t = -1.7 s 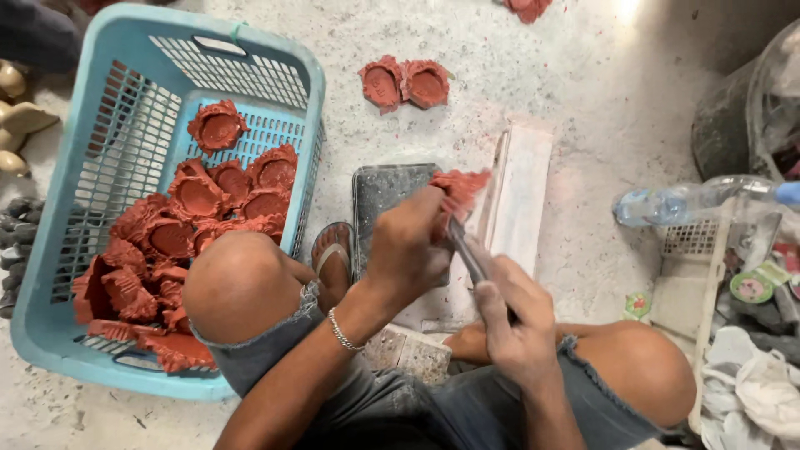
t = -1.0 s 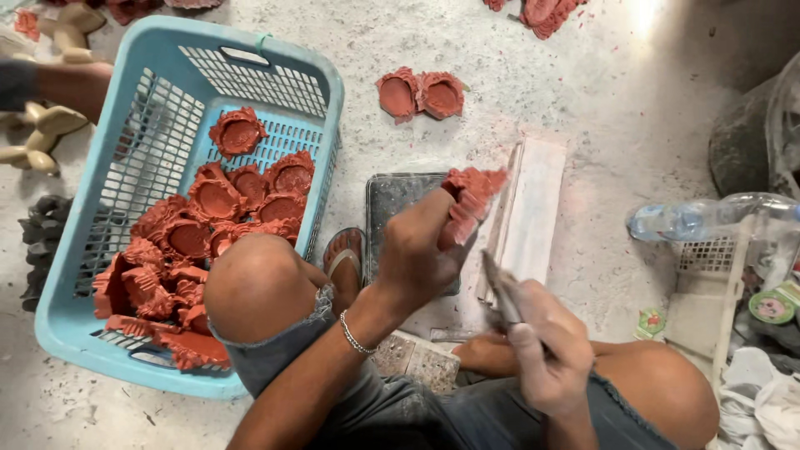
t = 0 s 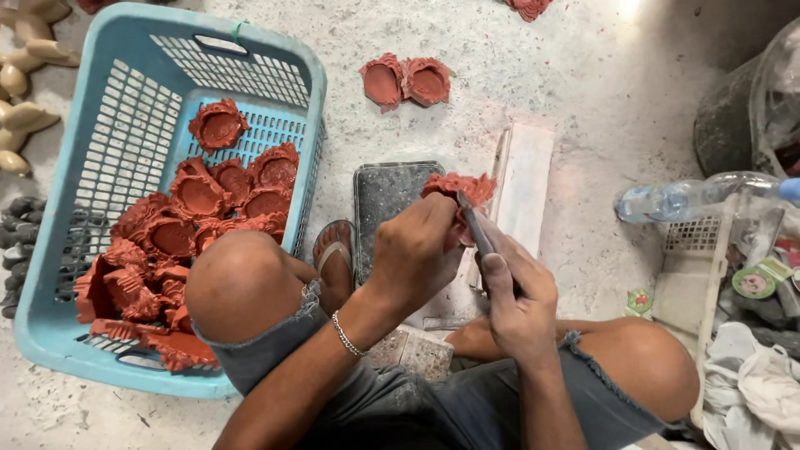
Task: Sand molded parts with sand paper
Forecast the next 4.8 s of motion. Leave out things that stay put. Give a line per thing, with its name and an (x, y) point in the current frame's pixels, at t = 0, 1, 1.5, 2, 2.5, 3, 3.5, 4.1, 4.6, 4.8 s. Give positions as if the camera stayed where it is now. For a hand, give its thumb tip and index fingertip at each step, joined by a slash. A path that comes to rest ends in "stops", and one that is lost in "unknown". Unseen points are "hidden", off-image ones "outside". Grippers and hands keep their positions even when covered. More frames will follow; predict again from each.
red molded part: (458, 198) (454, 202) (460, 211) (472, 204) (456, 203) (447, 192) (442, 186) (443, 184) (450, 190) (463, 202)
dark folded sandpaper: (480, 238) (532, 233) (490, 259) (466, 231) (469, 225) (467, 229) (467, 237) (523, 267) (475, 263) (473, 251)
left hand: (452, 224)/(449, 225) (461, 217)/(441, 225) (475, 225)/(432, 241) (448, 242)/(445, 235) (452, 229)/(447, 231) (448, 226)/(443, 223) (446, 214)/(441, 213) (411, 218)/(417, 223) (435, 220)/(438, 223) (465, 226)/(451, 228)
right hand: (492, 255)/(477, 212) (531, 268)/(545, 219) (493, 291)/(496, 244) (475, 264)/(466, 219) (473, 248)/(464, 205) (477, 248)/(460, 207) (479, 260)/(463, 219) (536, 293)/(509, 288) (487, 283)/(473, 245) (488, 274)/(475, 240)

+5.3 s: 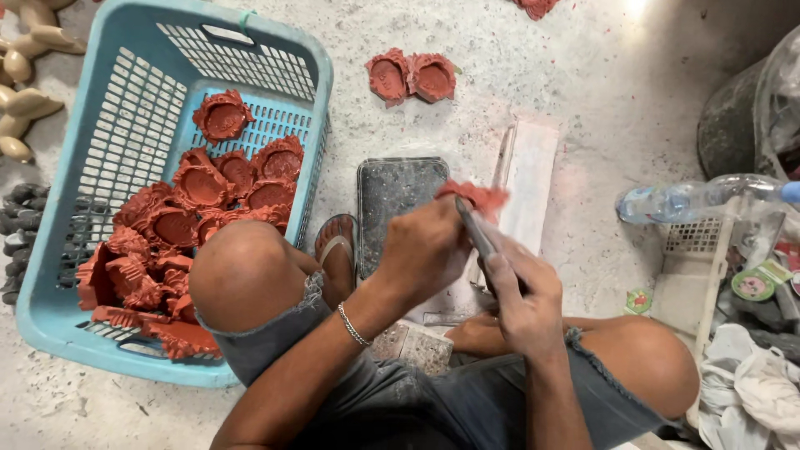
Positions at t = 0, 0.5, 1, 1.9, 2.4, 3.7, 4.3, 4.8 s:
red molded part: (474, 202) (449, 180) (462, 181) (458, 194) (462, 196) (487, 256) (492, 244) (520, 238)
dark folded sandpaper: (479, 239) (528, 261) (470, 246) (498, 234) (502, 240) (549, 226) (569, 228) (589, 237)
left hand: (478, 223)/(464, 220) (451, 200)/(428, 206) (442, 208)/(433, 215) (450, 230)/(442, 224) (452, 226)/(444, 220) (483, 234)/(485, 238) (444, 180)/(444, 185) (510, 229)/(502, 180)
right hand: (492, 258)/(478, 224) (542, 282)/(533, 248) (483, 272)/(472, 231) (525, 243)/(508, 253) (529, 251)/(525, 267) (498, 286)/(513, 254) (513, 263)/(529, 240) (523, 259)/(550, 232)

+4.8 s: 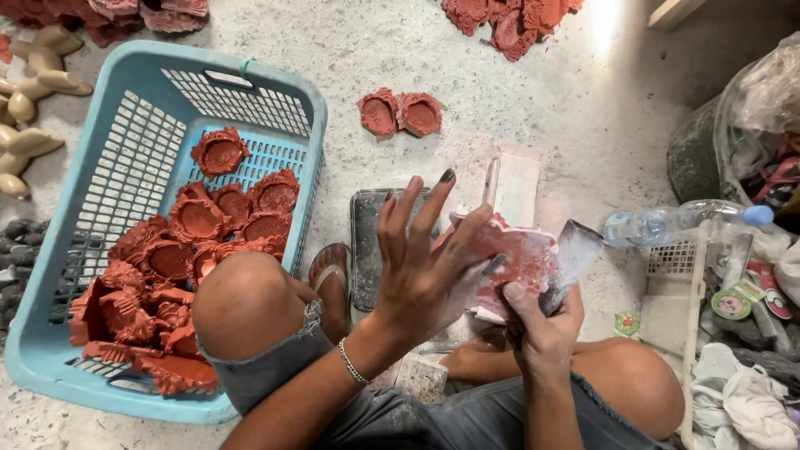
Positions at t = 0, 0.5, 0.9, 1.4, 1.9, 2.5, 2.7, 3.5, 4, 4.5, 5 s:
red molded part: (506, 265) (498, 261) (506, 275) (506, 260) (516, 233) (484, 225) (507, 210) (548, 221) (514, 201) (481, 189) (473, 193)
dark folded sandpaper: (570, 262) (568, 293) (585, 311) (592, 273) (563, 264) (534, 265) (646, 224) (645, 199) (557, 232) (518, 214) (506, 179)
left hand: (496, 258)/(486, 214) (488, 259)/(495, 239) (472, 251)/(457, 188) (507, 286)/(501, 255) (512, 263)/(505, 261) (481, 248)/(479, 239) (499, 223)/(505, 213) (545, 244)/(526, 230) (519, 220)/(492, 222) (489, 207)/(472, 208) (479, 203)/(469, 205)
right hand: (510, 284)/(534, 258) (502, 294)/(541, 269) (511, 311)/(555, 283) (541, 282)/(558, 248) (572, 293)/(576, 283) (558, 275)/(539, 265) (592, 247)/(606, 199) (591, 222)/(582, 196) (561, 270)/(567, 236) (528, 236)/(514, 235) (509, 202)/(502, 214)

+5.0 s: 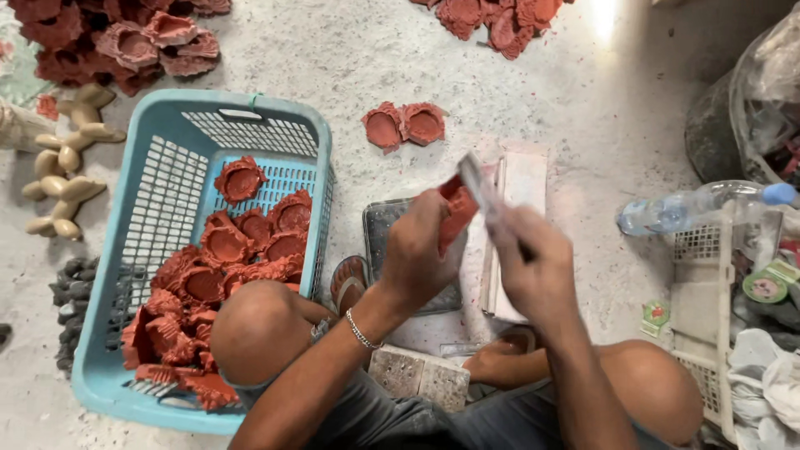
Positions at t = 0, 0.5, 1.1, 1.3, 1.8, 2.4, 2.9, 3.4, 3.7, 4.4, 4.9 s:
red molded part: (455, 212) (440, 198) (462, 219) (450, 210) (447, 206) (409, 189) (442, 206) (447, 207) (447, 210) (461, 219) (450, 227)
dark folded sandpaper: (484, 198) (471, 209) (483, 184) (482, 208) (479, 197) (531, 225) (481, 226) (487, 214) (479, 201) (481, 191) (470, 200)
left hand: (463, 221)/(451, 225) (450, 215)/(435, 217) (467, 234)/(458, 235) (461, 227)/(448, 227) (456, 223)/(442, 222) (418, 206)/(412, 196) (454, 224)/(436, 222) (461, 217)/(438, 229) (461, 225)/(443, 222) (465, 236)/(453, 233) (457, 231)/(457, 221)
right hand: (488, 219)/(484, 230) (483, 241)/(471, 231) (494, 203)/(480, 181) (493, 241)/(480, 237) (484, 214)/(474, 207) (551, 246)/(521, 200) (486, 250)/(471, 219) (487, 237)/(500, 261) (483, 220)/(476, 188) (492, 210)/(481, 179) (475, 221)/(463, 205)

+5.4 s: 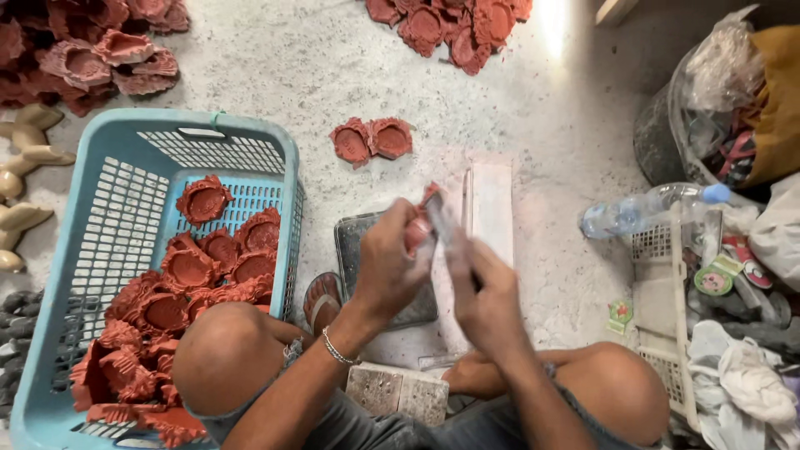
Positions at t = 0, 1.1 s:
dark folded sandpaper: (444, 229) (448, 206)
right hand: (450, 246)/(430, 234) (451, 224)/(446, 228)

